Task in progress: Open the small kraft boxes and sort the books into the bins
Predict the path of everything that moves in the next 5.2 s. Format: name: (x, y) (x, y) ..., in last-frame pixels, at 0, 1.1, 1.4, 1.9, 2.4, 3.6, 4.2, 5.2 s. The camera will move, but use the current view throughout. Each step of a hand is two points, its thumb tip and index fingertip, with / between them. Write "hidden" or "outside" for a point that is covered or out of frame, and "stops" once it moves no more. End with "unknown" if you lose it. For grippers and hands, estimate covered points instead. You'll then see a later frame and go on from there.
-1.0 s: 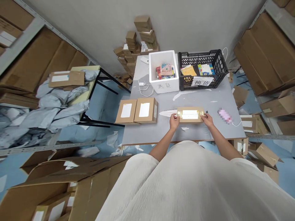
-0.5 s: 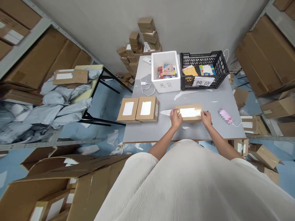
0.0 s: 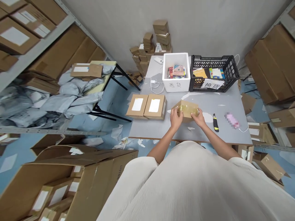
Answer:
small taped kraft box with white label: (187, 111) (197, 109) (189, 108) (188, 110) (194, 113) stops
black and yellow utility knife: (215, 123) (215, 123) (215, 123) (215, 123) (215, 123) (219, 118) (224, 113) (185, 110)
left hand: (182, 112)/(181, 107) (198, 114)/(201, 109) (193, 112)/(187, 105) (181, 113)/(177, 109) (185, 117)/(182, 111) (191, 119)/(191, 115) (190, 119)/(192, 115) (189, 123)/(192, 116)
right hand: (191, 114)/(197, 108) (202, 114)/(204, 108) (199, 112)/(200, 110) (198, 115)/(201, 111) (203, 118)/(206, 114) (212, 126)/(215, 122) (218, 116)/(217, 118) (194, 112)/(193, 111)

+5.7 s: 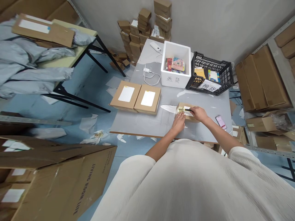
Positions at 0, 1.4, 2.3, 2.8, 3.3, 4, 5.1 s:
black and yellow utility knife: (189, 110) (205, 114) (214, 118) (211, 117) (211, 121) (209, 122) (207, 122)
left hand: (183, 122)/(187, 115) (183, 123)/(185, 115) (193, 121)/(195, 114) (192, 122)/(194, 115) (190, 122)/(192, 115) (190, 123)/(193, 115) (191, 114)/(195, 109)
right hand: (190, 112)/(189, 112) (207, 115)/(205, 116) (213, 120)/(212, 120) (209, 118)/(208, 119) (207, 122)/(207, 125) (205, 122)/(206, 125) (206, 125)/(204, 120)

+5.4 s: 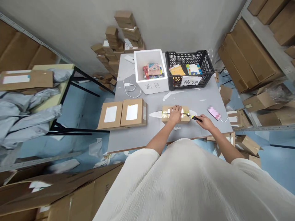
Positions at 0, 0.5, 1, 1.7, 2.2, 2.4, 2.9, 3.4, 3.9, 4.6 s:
black and yellow utility knife: (195, 118) (196, 115) (191, 109) (186, 109) (192, 111) (194, 109) (192, 111) (197, 112) (197, 111) (199, 115)
left hand: (181, 113)/(182, 106) (181, 113)/(181, 107) (179, 119)/(178, 110) (173, 117)/(171, 113) (183, 114)/(178, 106) (188, 117)/(183, 107) (177, 122)/(184, 112) (183, 120)/(186, 113) stops
right hand: (197, 120)/(194, 116) (198, 117)/(196, 113) (191, 112)/(190, 108) (186, 112)/(186, 110) (191, 113)/(192, 114) (193, 111)/(194, 112) (191, 112)/(192, 113) (197, 113)/(197, 115) (199, 110)/(198, 110) (199, 116)/(197, 117)

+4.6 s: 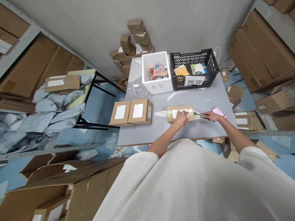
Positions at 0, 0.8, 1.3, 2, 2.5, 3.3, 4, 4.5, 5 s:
small taped kraft box with white label: (180, 114) (180, 113) (181, 113) (181, 113) (180, 113) (181, 113) (182, 114) (187, 113) (186, 117)
black and yellow utility knife: (202, 115) (205, 117) (201, 115) (200, 115) (199, 114) (199, 110) (195, 108) (203, 102) (201, 108)
left hand: (185, 121)/(188, 114) (186, 117)/(189, 109) (183, 114)/(186, 107) (184, 112)/(186, 107) (183, 110)/(185, 107) (180, 118)/(178, 110) (174, 117)/(170, 108) (176, 113)/(174, 108) (176, 113)/(172, 108)
right hand: (201, 117)/(200, 117) (204, 117)/(206, 119) (202, 118)/(200, 115) (200, 116)/(198, 112) (199, 116)/(197, 112) (198, 112)/(199, 110) (194, 112)/(195, 110) (202, 105)/(202, 102) (198, 108)/(199, 108)

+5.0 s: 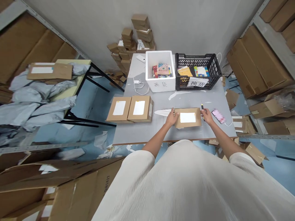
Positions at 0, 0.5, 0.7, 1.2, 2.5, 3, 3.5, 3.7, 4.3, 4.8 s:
black and yellow utility knife: (203, 109) (201, 115) (202, 115) (204, 110) (185, 114) (185, 114) (186, 114) (189, 114) (198, 114) (208, 114)
left hand: (178, 113)/(174, 108) (181, 125)/(174, 113) (179, 123)/(174, 113) (177, 116)/(173, 114) (176, 124)/(181, 119) (176, 124)/(181, 119) (178, 123)/(180, 118) stops
right hand: (201, 109)/(201, 110) (201, 117)/(201, 118) (201, 117)/(202, 116) (203, 111)/(203, 112) (186, 114)/(185, 115) (184, 115)/(184, 115) (185, 116)/(186, 115) (188, 115)/(189, 117) (197, 115)/(198, 117) (209, 115)/(209, 116)

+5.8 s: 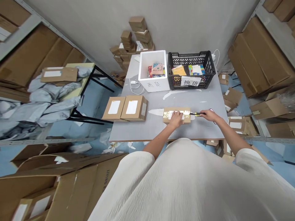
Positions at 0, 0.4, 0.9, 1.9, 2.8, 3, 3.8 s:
left hand: (182, 123)/(183, 115) (182, 123)/(183, 115) (182, 123)/(182, 116) (180, 115)/(183, 111) (181, 115)/(184, 106) stops
right hand: (200, 115)/(199, 115) (197, 113)/(196, 114) (198, 119)/(200, 121) (199, 121)/(198, 119) (196, 119)/(196, 116) (197, 119)/(196, 116) (203, 114)/(203, 111)

